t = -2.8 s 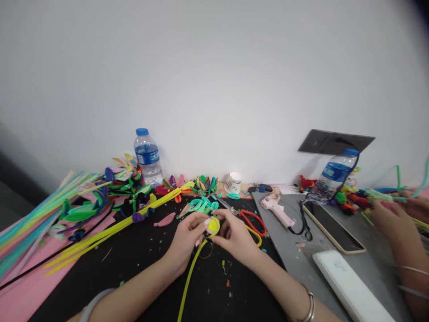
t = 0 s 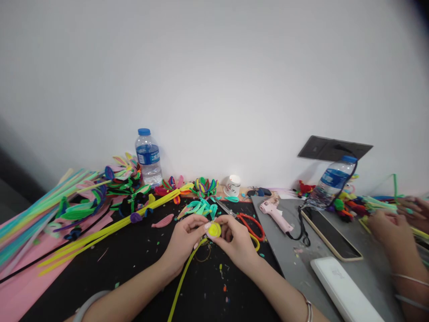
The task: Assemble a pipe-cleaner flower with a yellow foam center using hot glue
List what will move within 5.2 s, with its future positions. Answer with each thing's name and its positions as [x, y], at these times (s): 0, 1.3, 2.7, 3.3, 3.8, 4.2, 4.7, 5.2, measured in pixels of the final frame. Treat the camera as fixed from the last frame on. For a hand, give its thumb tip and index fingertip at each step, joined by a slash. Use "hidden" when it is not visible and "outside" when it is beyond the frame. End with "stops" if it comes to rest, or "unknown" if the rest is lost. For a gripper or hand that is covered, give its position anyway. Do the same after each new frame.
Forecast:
yellow pipe-cleaner coil with long tail: [214, 231] [214, 231] [214, 231] [213, 231] [213, 231] [212, 230] [209, 225] [211, 221]
right hand: [212, 234]/[213, 225] [212, 235]/[213, 225] [211, 238]/[213, 227] [209, 240]/[211, 225] [211, 241]/[210, 225] [214, 240]/[209, 223] [215, 237]/[212, 217] [219, 228]/[215, 217]

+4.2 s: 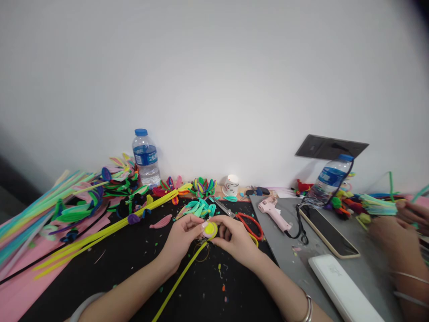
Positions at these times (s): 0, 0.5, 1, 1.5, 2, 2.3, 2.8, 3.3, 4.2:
yellow pipe-cleaner coil with long tail: [210, 230] [208, 225] [209, 221] [212, 223] [215, 228] [216, 230] [218, 234] [215, 229] [209, 221]
left hand: [209, 224]/[205, 225] [207, 220]/[201, 222] [206, 219]/[199, 222] [207, 224]/[200, 225] [204, 231]/[205, 238] [205, 232]/[208, 243] [208, 236]/[210, 250] [210, 231]/[205, 237] [207, 222]/[199, 224]
right hand: [212, 240]/[208, 223] [214, 237]/[210, 217] [218, 228]/[213, 217] [221, 224]/[216, 220] [222, 219]/[218, 219] [223, 218]/[221, 217] [225, 216]/[223, 216] [221, 220]/[221, 217] [223, 220]/[217, 219]

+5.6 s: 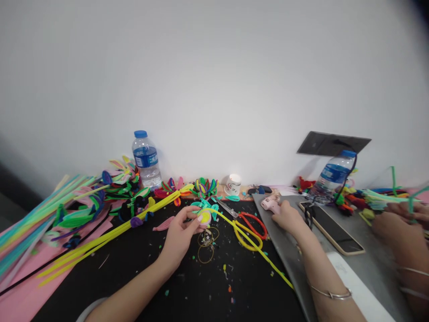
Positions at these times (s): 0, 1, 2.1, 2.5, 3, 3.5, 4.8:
pink hot glue gun: [273, 205] [241, 213] stops
right hand: [277, 216]/[280, 209] [236, 226]/[244, 230] [232, 224]/[238, 232] [232, 223]/[234, 230] [232, 224]/[229, 225] [233, 223]/[234, 229] [233, 222]/[238, 227]

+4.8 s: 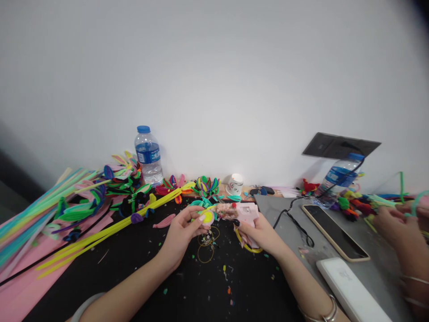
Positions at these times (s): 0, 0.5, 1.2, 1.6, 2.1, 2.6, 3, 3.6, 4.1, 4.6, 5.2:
right hand: [234, 222]/[239, 228] [235, 223]/[240, 230] [235, 224]/[240, 230] [235, 225]/[239, 231] [234, 227]/[239, 232] [235, 227]/[240, 232] [236, 225]/[240, 230] [235, 227]/[242, 236] [235, 228]/[241, 236] [234, 229]/[241, 236] [234, 233]/[238, 235]

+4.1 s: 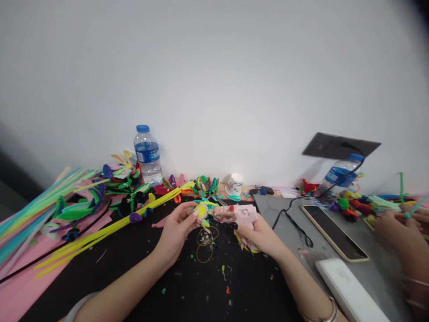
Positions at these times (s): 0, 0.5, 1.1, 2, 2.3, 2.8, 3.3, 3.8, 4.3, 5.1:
yellow pipe-cleaner coil with long tail: [201, 211] [202, 211] [200, 212] [208, 219] [210, 222] [213, 226] [215, 227] [214, 228] [215, 226] [217, 231]
pink hot glue gun: [241, 215] [241, 215] [238, 219] [270, 205] [270, 204] [272, 209] stops
left hand: [201, 212]/[197, 206] [201, 212]/[197, 206] [200, 212]/[197, 206] [207, 218]/[205, 213] [207, 221]/[207, 216] [207, 226]/[209, 222] [206, 227]/[214, 222] [209, 229]/[213, 219] [211, 229]/[211, 216] [205, 233]/[212, 235]
right hand: [234, 228]/[240, 236] [233, 229]/[240, 236] [233, 233]/[237, 235] [270, 211]/[275, 207] [261, 205]/[260, 202] [232, 219]/[236, 234] [230, 225]/[241, 237] [230, 225]/[241, 237] [228, 227]/[239, 240] [237, 226]/[247, 240]

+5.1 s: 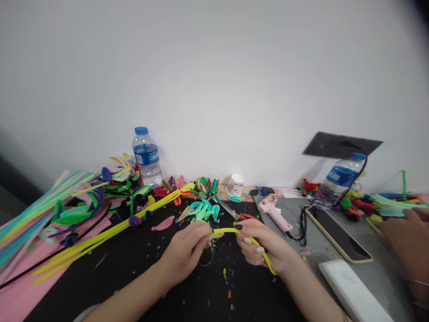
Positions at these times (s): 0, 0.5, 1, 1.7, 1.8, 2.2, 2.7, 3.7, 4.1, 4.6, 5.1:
yellow pipe-cleaner coil with long tail: [217, 233] [214, 230] [216, 232] [216, 231] [216, 231] [216, 232] [215, 231] [212, 227] stops
left hand: [205, 236]/[213, 238] [208, 231]/[211, 223] [214, 234]/[214, 232] [212, 234]/[207, 227] [210, 233]/[207, 227] [211, 233]/[213, 227] [215, 231]/[213, 225] [213, 226]/[209, 219] stops
right hand: [237, 229]/[248, 242] [244, 219]/[233, 219] [235, 217]/[232, 222] [230, 223]/[234, 235] [230, 224]/[235, 235] [230, 225]/[237, 235] [230, 231]/[235, 238] [223, 235]/[231, 246] [221, 235]/[230, 246] [217, 231]/[227, 243] [217, 229]/[223, 240]

